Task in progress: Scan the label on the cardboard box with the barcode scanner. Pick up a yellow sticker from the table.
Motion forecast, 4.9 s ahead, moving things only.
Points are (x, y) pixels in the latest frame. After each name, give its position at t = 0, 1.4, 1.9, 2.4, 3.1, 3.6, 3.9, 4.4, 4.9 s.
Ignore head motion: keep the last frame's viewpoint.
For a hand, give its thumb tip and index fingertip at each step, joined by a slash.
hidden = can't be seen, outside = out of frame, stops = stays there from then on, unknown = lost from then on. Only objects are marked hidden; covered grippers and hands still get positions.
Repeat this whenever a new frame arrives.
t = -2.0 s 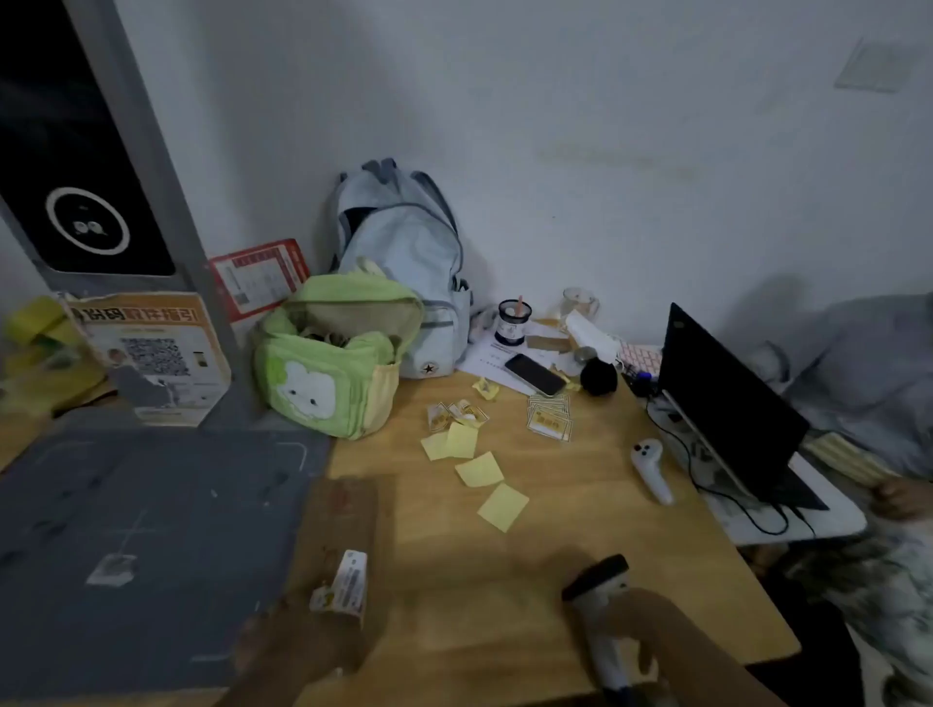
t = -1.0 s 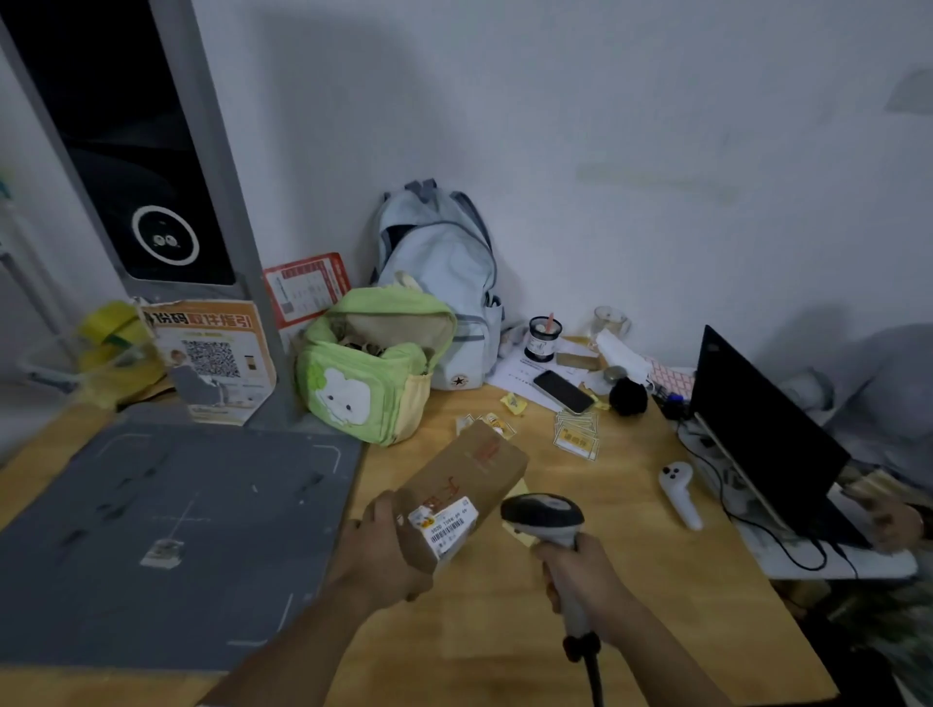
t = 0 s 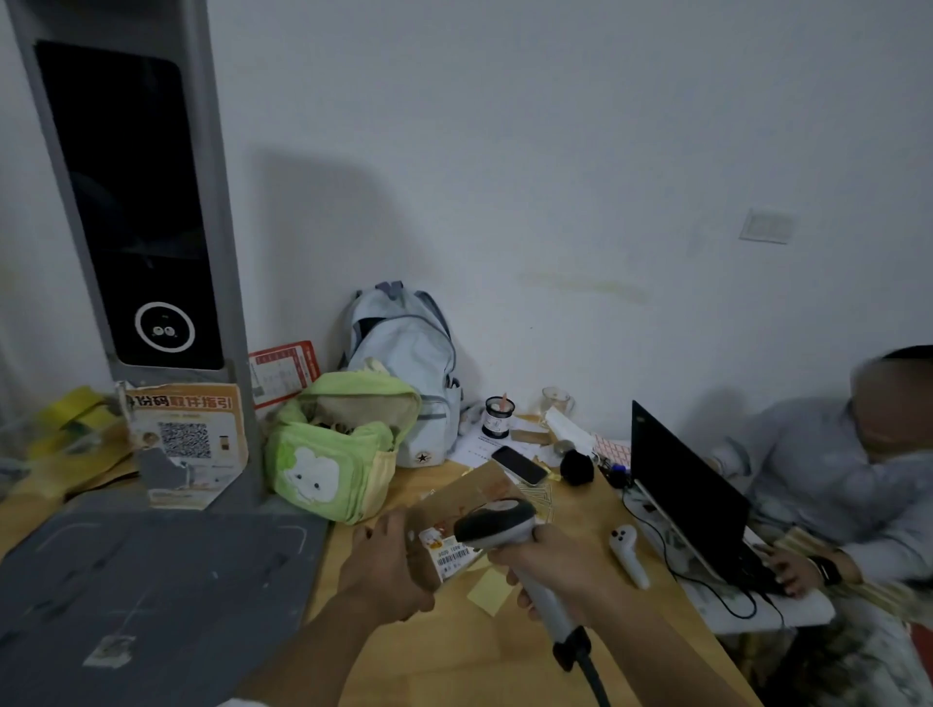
long brown cardboard box: (464, 520) (389, 633) (391, 651) (393, 668) stops
handheld barcode scanner: (522, 557) (576, 682) hidden hidden (544, 704) (544, 704) (544, 704) (544, 704) hidden
left hand: (431, 599)/(405, 516) (418, 696)/(338, 655) unknown
right hand: (492, 557)/(499, 563) (546, 674)/(571, 666) unknown

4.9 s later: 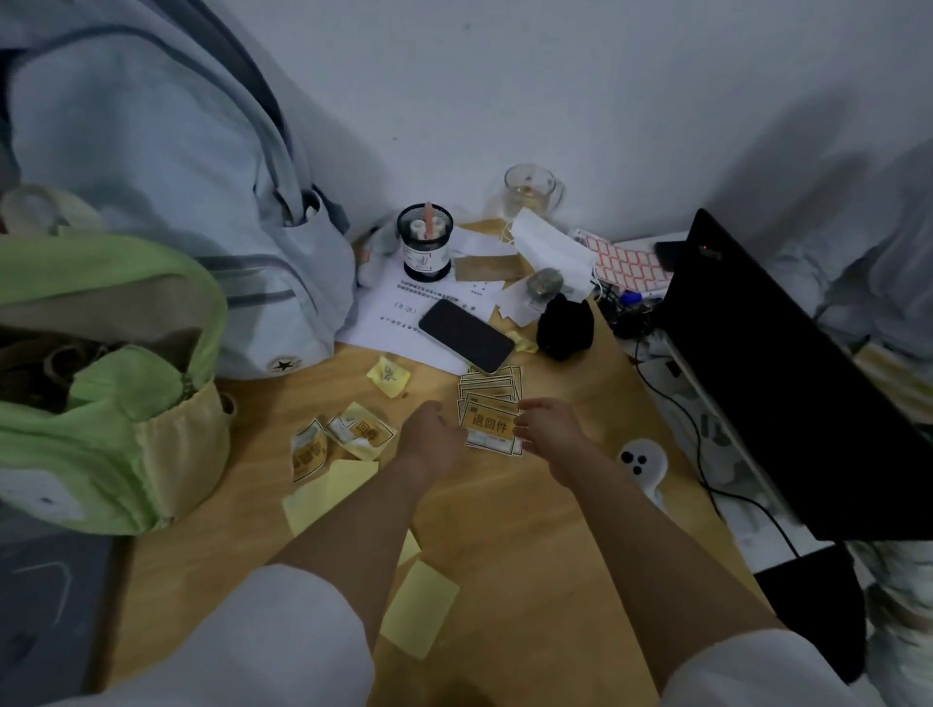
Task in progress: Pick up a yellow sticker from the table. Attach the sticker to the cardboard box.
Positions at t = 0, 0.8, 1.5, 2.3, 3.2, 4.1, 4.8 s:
yellow printed sticker: (491, 424) (494, 428) (493, 445) (425, 430) outside outside (355, 393)
left hand: (460, 426)/(448, 410) (479, 433)/(476, 401) (471, 430)/(475, 426) (363, 413)/(388, 427) outside outside outside
right hand: (528, 419)/(513, 408) (525, 433)/(519, 419) (541, 422)/(540, 415) (462, 420)/(453, 402) outside outside (343, 469)/(353, 475)

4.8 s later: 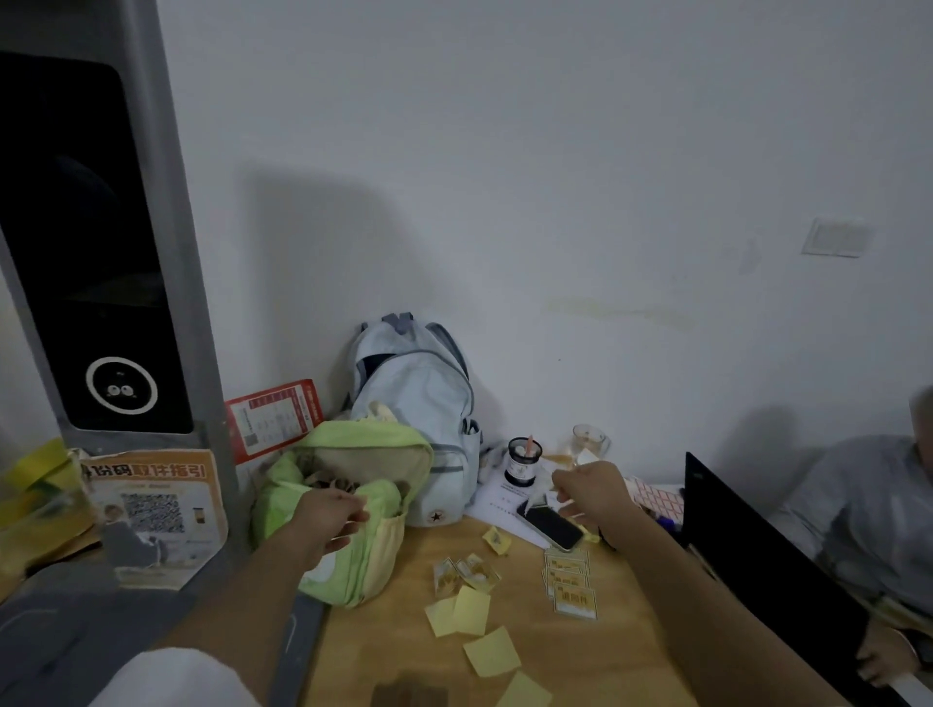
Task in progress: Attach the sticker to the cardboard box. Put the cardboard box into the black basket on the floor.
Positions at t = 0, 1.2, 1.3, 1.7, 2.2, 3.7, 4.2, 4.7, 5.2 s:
long brown cardboard box: (410, 697) (410, 697) (410, 697) (410, 697) (410, 697) outside outside (435, 631) (649, 390)
yellow printed sticker: (561, 464) (468, 481) (463, 469) (427, 514) (412, 628) outside outside (427, 569) (589, 349)
left hand: (364, 503)/(367, 507) (448, 483)/(453, 488) (442, 472)/(449, 477) (405, 519)/(408, 523) (395, 646)/(401, 639) outside outside (421, 597)/(415, 592) (566, 361)/(537, 360)
right hand: (557, 486)/(560, 487) (487, 492)/(491, 486) (487, 480)/(488, 481) (448, 530)/(451, 530) (429, 644)/(438, 647) outside outside (435, 595)/(430, 577) (598, 385)/(590, 371)

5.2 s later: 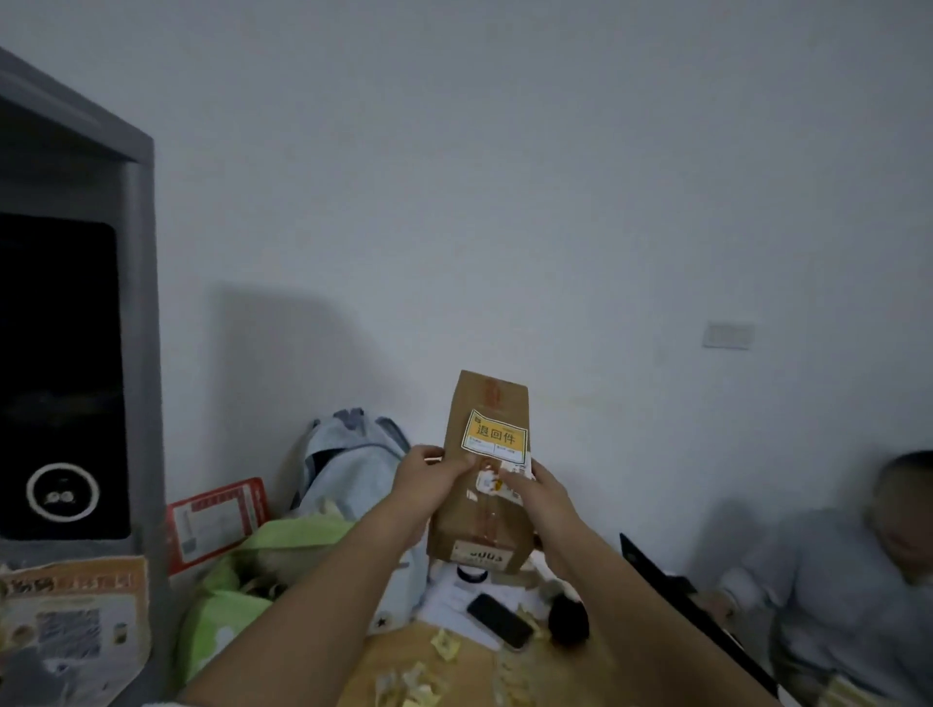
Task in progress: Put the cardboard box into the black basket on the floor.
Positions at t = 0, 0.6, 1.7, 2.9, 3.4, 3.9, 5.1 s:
long brown cardboard box: (485, 471) (798, 551) hidden hidden hidden hidden hidden
yellow printed sticker: (496, 437) (803, 485) hidden hidden hidden hidden hidden
left hand: (475, 449)/(455, 448) (754, 504)/(731, 500) unknown
right hand: (502, 469)/(498, 457) (819, 557)/(819, 530) unknown

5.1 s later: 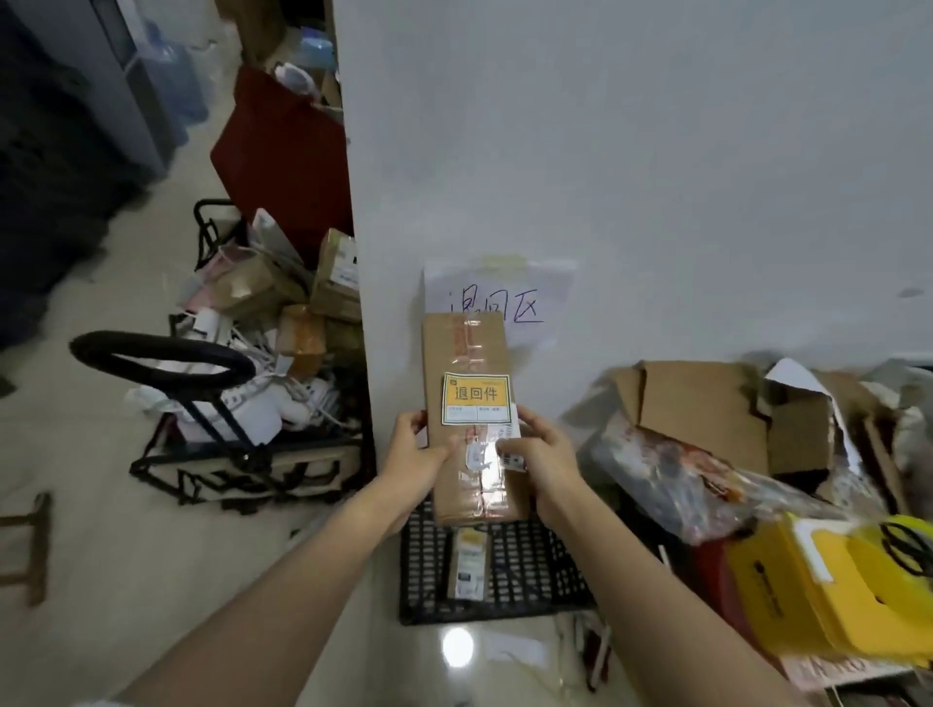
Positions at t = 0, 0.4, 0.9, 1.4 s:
long brown cardboard box: (475, 418) (461, 485) (454, 532) (464, 540)
yellow printed sticker: (477, 398) (466, 468) (455, 513) (465, 530)
left hand: (458, 435)/(433, 413) (455, 491)/(438, 482) (447, 528)/(441, 525) (462, 557)/(465, 550)
right hand: (501, 453)/(503, 410) (480, 511)/(474, 482) (470, 541)/(466, 529) (475, 559)/(472, 556)

